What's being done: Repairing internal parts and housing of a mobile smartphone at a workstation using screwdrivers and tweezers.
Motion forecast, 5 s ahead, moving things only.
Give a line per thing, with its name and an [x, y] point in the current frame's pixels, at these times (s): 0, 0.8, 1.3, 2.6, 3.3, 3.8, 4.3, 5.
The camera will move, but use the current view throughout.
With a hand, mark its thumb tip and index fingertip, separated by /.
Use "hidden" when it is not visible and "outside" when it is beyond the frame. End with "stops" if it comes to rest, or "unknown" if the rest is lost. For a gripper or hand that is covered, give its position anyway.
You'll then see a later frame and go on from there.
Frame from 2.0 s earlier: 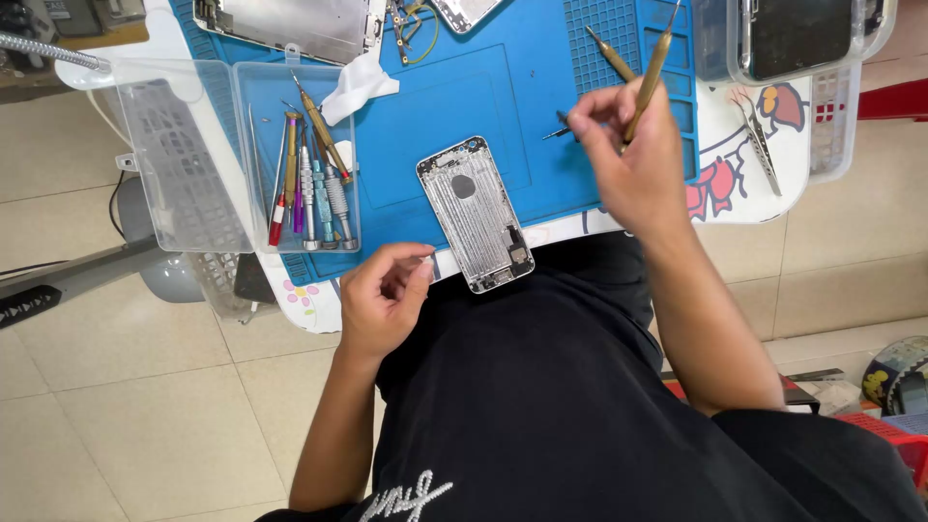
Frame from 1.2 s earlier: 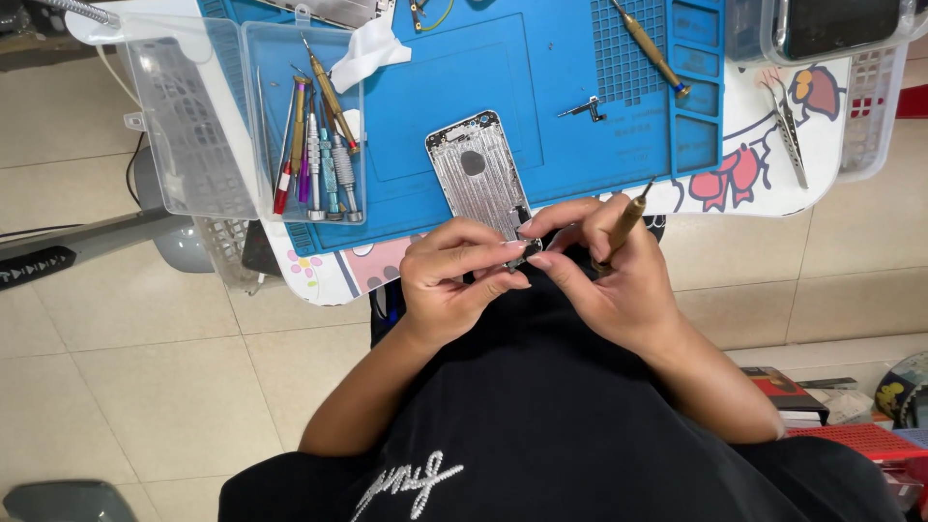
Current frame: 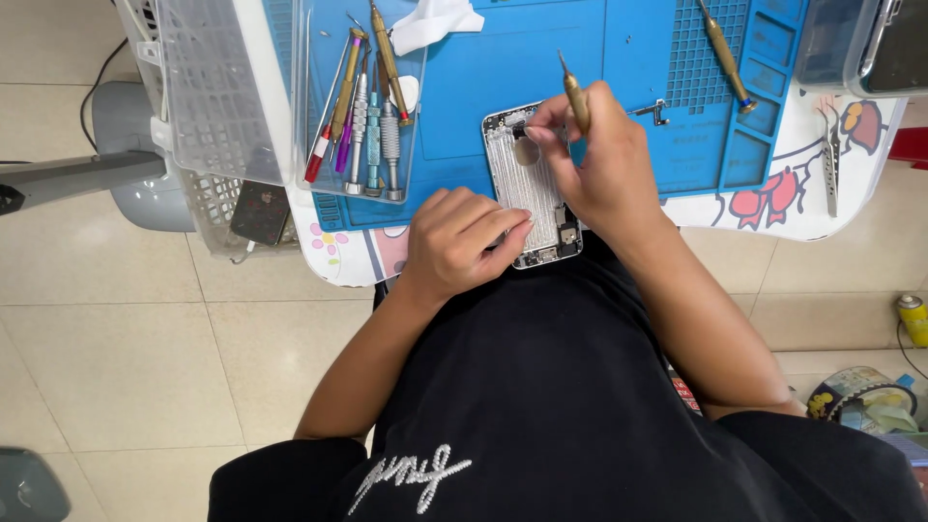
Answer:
gold precision screwdriver with black-ringed cap: [576, 99] [538, 97] [554, 92] [561, 77] [569, 85] [562, 118] [542, 139] [533, 133]
small black phone component: [519, 132] [500, 121] stops
left hand: [527, 220]/[520, 218] [518, 196]/[517, 175] [520, 186]/[501, 124] stops
right hand: [532, 129]/[564, 122] [511, 117]/[530, 107] [514, 115]/[534, 112] [514, 115]/[549, 107] [521, 110]/[554, 112] [536, 117]/[563, 136] [537, 136]/[551, 149] [531, 139]/[546, 148]

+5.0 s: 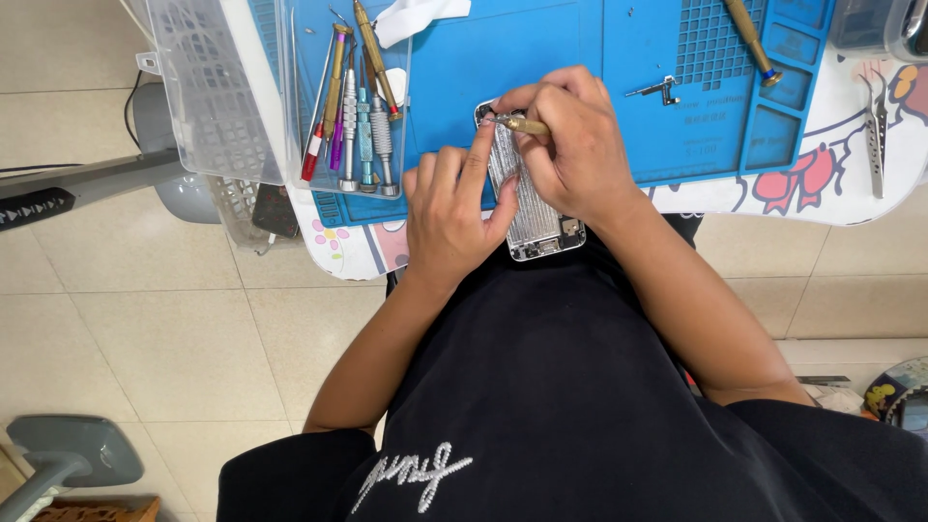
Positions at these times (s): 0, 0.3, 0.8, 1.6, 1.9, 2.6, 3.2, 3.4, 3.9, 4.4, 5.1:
gold precision screwdriver with black-ringed cap: [528, 126] [527, 126] [529, 127] [534, 125] [593, 113] [692, 7] outside [693, 8] [697, 12] outside [724, 8]
left hand: [513, 179]/[489, 120] [512, 180]/[490, 122] [511, 178]/[488, 121] [511, 181]/[490, 126] [514, 184]/[494, 134] [518, 188]/[512, 152] stops
right hand: [527, 132]/[541, 142] [528, 134]/[543, 141] [528, 135]/[546, 143] [524, 130]/[550, 140] [593, 122]/[577, 128] [683, 11]/[680, 26] outside/[683, 1] [692, 13]/[674, 27] [699, 17]/[683, 34] [742, 7]/outside [696, 12]/outside

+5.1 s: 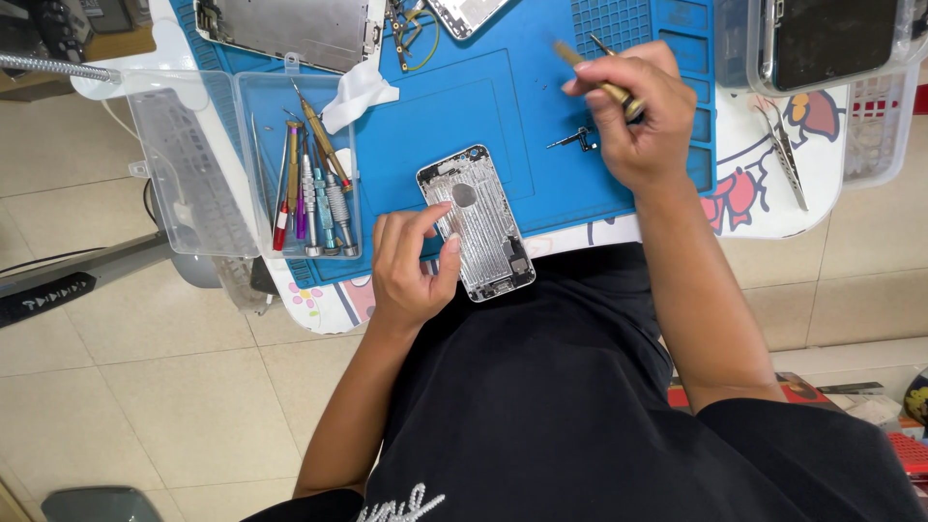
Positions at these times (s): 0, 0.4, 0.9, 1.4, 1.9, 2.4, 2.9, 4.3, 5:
gold precision screwdriver with black-ringed cap: [597, 80] [595, 84] [604, 83] [524, 206] [517, 211] [520, 208] [516, 215] [526, 206] [516, 146]
left hand: [455, 235]/[444, 207] [454, 234]/[443, 206] [450, 236]/[439, 207] [464, 249]/[433, 223] [455, 242]/[438, 233] [456, 239]/[441, 239] [460, 240]/[441, 238] [462, 252]/[435, 226] [486, 236]/[437, 181]
right hand: [575, 85]/[582, 68] [599, 78]/[589, 78] [620, 78]/[607, 79] [549, 196]/[528, 192] [540, 199]/[520, 198] [551, 207]/[509, 200] [543, 214]/[506, 208] [557, 200]/[517, 199] [505, 149]/[503, 141]

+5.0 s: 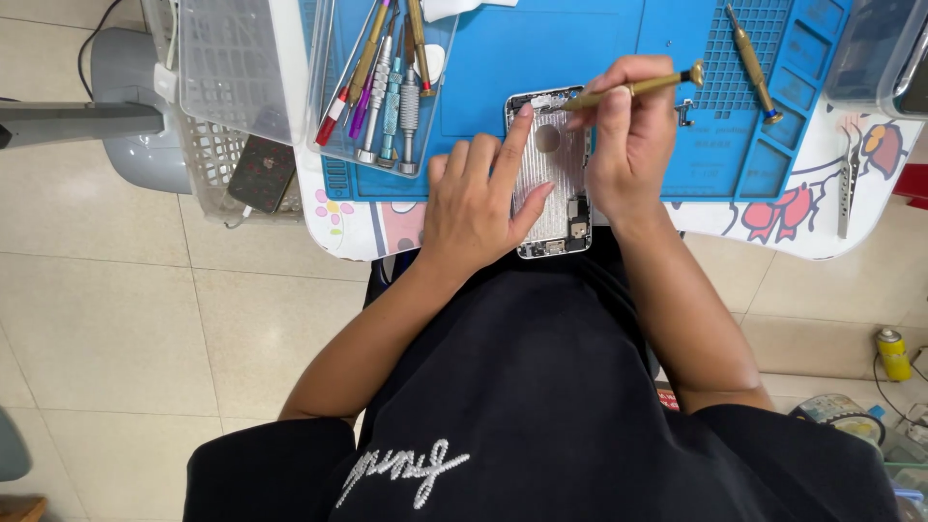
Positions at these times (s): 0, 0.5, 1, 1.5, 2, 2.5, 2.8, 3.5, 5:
gold precision screwdriver with black-ringed cap: [626, 90] [589, 55] [579, 65] [572, 69] [569, 71] [562, 81] [561, 81] [539, 105] hidden
left hand: [550, 187]/[524, 109] [555, 193]/[518, 109] [555, 193]/[521, 110] [557, 193]/[521, 111] [555, 193]/[517, 112] [556, 193]/[518, 113] [552, 196]/[515, 111] [546, 196]/[509, 115] [542, 195]/[508, 118]
right hand: [617, 88]/[609, 82] [573, 53]/[568, 57] [555, 66]/[556, 68] [548, 72]/[552, 73] [545, 73]/[550, 74] [529, 81]/[541, 85] [528, 95]/[531, 83] [526, 118]/[555, 97] [511, 113]/[564, 102]

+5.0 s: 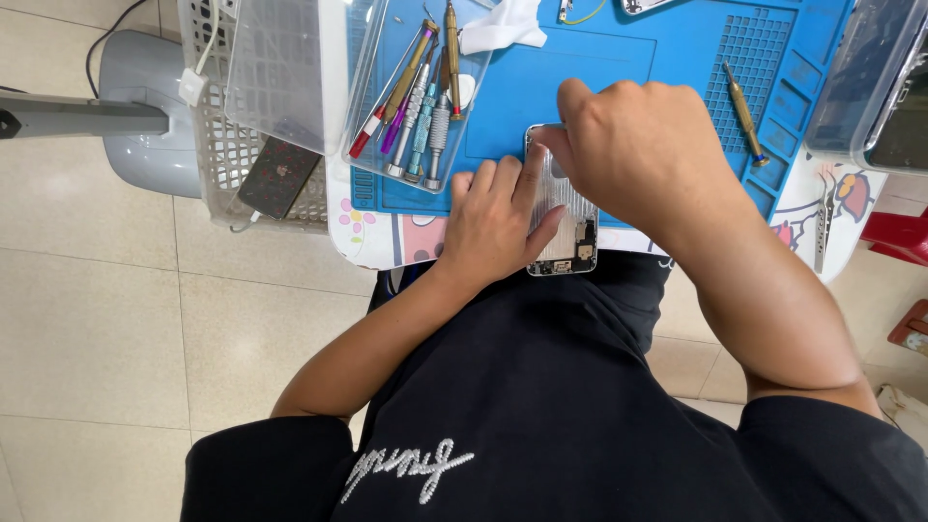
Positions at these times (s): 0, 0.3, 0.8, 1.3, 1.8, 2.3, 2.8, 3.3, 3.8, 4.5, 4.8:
gold precision screwdriver with black-ringed cap: hidden [560, 130] [613, 117] [669, 104] [727, 90] [768, 102] [730, 98] [781, 92] [767, 115] [753, 110] [753, 124]
left hand: [561, 213]/[535, 140] [560, 211]/[533, 136] [561, 210]/[534, 133] [560, 207]/[536, 134] [559, 200]/[531, 119] [565, 199]/[548, 128] [559, 202]/[545, 136] [562, 200]/[543, 135] [564, 198]/[548, 133] [564, 198]/[550, 135] [562, 198]/[553, 145]
right hand: [542, 135]/[591, 128] [558, 137]/[581, 121] [552, 142]/[582, 128] [552, 134]/[570, 122] [729, 95]/[732, 87] [783, 108]/[774, 94] [703, 115]/[706, 122] [770, 100]/[746, 81] [786, 116]/[742, 108] [776, 106]/[735, 100] [780, 130]/[747, 108]

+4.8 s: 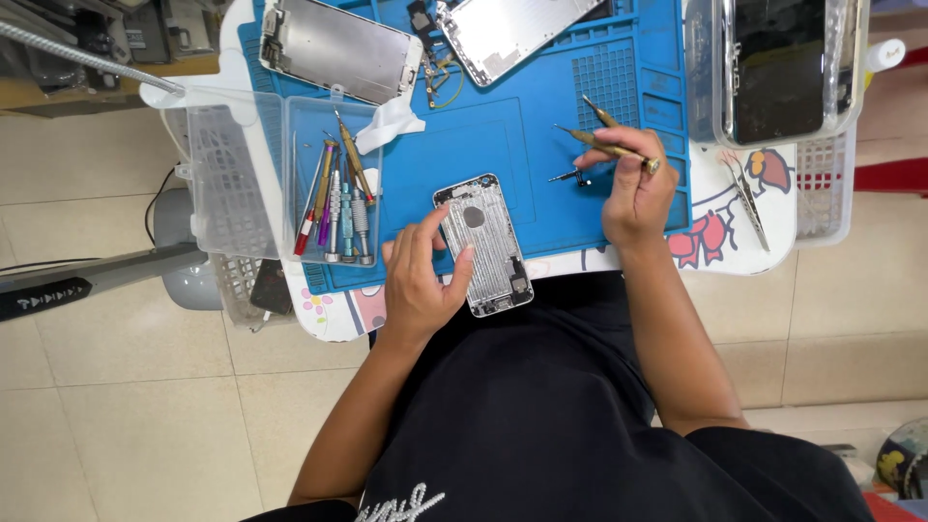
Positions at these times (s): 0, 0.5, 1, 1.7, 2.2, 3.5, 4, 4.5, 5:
gold precision screwdriver with black-ringed cap: [609, 148] [560, 176] [544, 118] [447, 138] [513, 152] [522, 179] stops
left hand: [470, 250]/[445, 209] [477, 219]/[462, 189] [487, 178]/[474, 131] [426, 129]/[407, 97] [458, 210]/[450, 188] [463, 220]/[448, 210] stops
right hand: [627, 149]/[604, 134] [572, 166]/[550, 173] [555, 107]/[532, 117] [464, 116]/[453, 128] [528, 136]/[508, 147] [539, 164]/[519, 173] stops

